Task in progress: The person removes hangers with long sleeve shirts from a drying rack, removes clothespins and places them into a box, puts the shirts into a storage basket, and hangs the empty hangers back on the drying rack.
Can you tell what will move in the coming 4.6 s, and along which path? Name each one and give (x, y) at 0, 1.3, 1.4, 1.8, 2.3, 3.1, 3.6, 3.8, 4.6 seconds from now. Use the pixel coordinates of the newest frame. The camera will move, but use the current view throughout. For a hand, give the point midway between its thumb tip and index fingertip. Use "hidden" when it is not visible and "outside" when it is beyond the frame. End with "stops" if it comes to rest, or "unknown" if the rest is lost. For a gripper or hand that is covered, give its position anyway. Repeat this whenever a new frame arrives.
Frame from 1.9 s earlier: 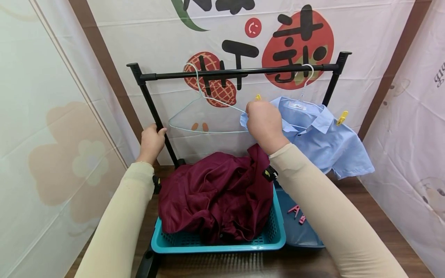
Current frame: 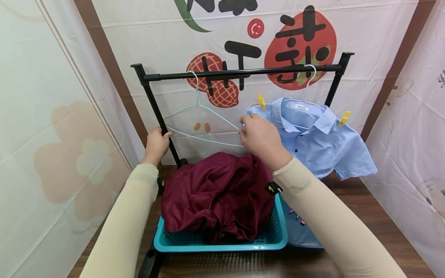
left hand: (160, 134) (161, 136) (161, 136) (161, 136) (161, 137) (161, 139) (160, 153) (161, 164) (165, 183)
right hand: (232, 128) (265, 155) (266, 158) (270, 170) (271, 181) (271, 186) (269, 185) (269, 186) (265, 187)

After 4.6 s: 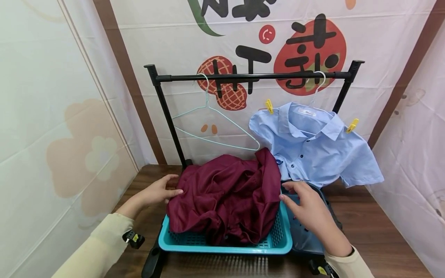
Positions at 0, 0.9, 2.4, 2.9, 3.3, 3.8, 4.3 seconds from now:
maroon shirt: (225, 198) (226, 198) (228, 190) (231, 201) (230, 206) (227, 207) (226, 207)
left hand: (172, 182) (178, 180) (194, 162) (219, 199) (220, 190) (214, 192) (214, 200)
right hand: (272, 190) (261, 178) (259, 165) (245, 200) (236, 201) (236, 202) (234, 209)

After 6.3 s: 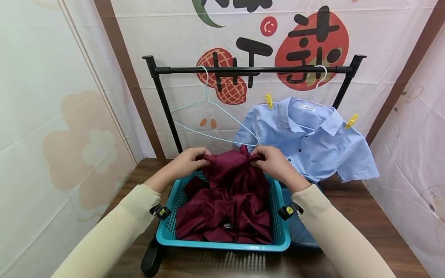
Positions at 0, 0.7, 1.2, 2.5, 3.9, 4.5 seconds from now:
maroon shirt: (227, 199) (225, 204) (226, 205) (226, 214) stops
left hand: (202, 162) (201, 199) (207, 207) (214, 207) (203, 212) (203, 214)
right hand: (242, 161) (238, 190) (236, 194) (226, 205) (233, 215) (231, 210)

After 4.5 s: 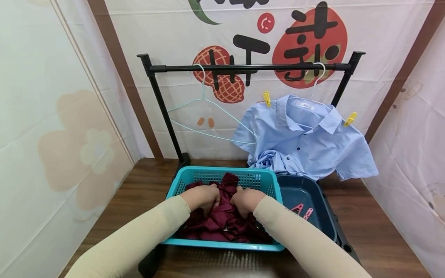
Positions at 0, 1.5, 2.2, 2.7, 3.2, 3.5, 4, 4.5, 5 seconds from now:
left hand: (201, 214) (197, 199) (183, 183) (181, 170) (168, 141) (158, 125) (151, 110) (158, 113) (159, 116)
right hand: (229, 210) (242, 203) (255, 200) (268, 195) (286, 183) (297, 177) (311, 169) (323, 162) (331, 148)

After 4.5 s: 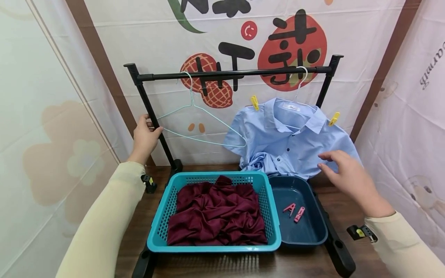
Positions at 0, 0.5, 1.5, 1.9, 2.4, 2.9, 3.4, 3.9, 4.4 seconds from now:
light blue shirt: (291, 141) (291, 141) (292, 141) (288, 142) (287, 138) (281, 135) (276, 152) (270, 160) (263, 168)
white wire hanger: (296, 100) (296, 100) (296, 99) (294, 101) (293, 94) (289, 91) (280, 114) (269, 135) (262, 155)
yellow clothespin: (254, 103) (254, 103) (254, 103) (253, 101) (251, 96) (245, 92) (237, 116) (228, 139) (221, 159)
yellow clothespin: (334, 119) (334, 119) (334, 119) (330, 123) (333, 116) (332, 115) (324, 133) (311, 153) (307, 166)
right hand: (310, 161) (317, 147) (328, 127) (324, 130) (328, 125) (328, 123) (319, 142) (309, 161) (304, 172)

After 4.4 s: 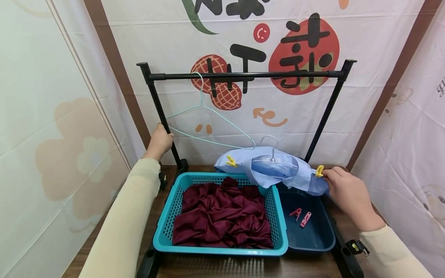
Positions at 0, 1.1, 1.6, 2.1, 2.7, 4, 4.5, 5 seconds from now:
light blue shirt: (273, 171) (258, 152) (251, 141) (248, 158) (244, 176) (240, 187) stops
white wire hanger: (273, 158) (266, 119) (274, 85) (271, 110) (260, 131) (252, 144) stops
yellow clothespin: (231, 161) (203, 130) (192, 98) (198, 119) (203, 138) (201, 152) stops
yellow clothespin: (319, 171) (328, 131) (343, 107) (331, 130) (312, 148) (300, 159) stops
right hand: (314, 176) (322, 135) (334, 117) (324, 139) (307, 157) (296, 167) stops

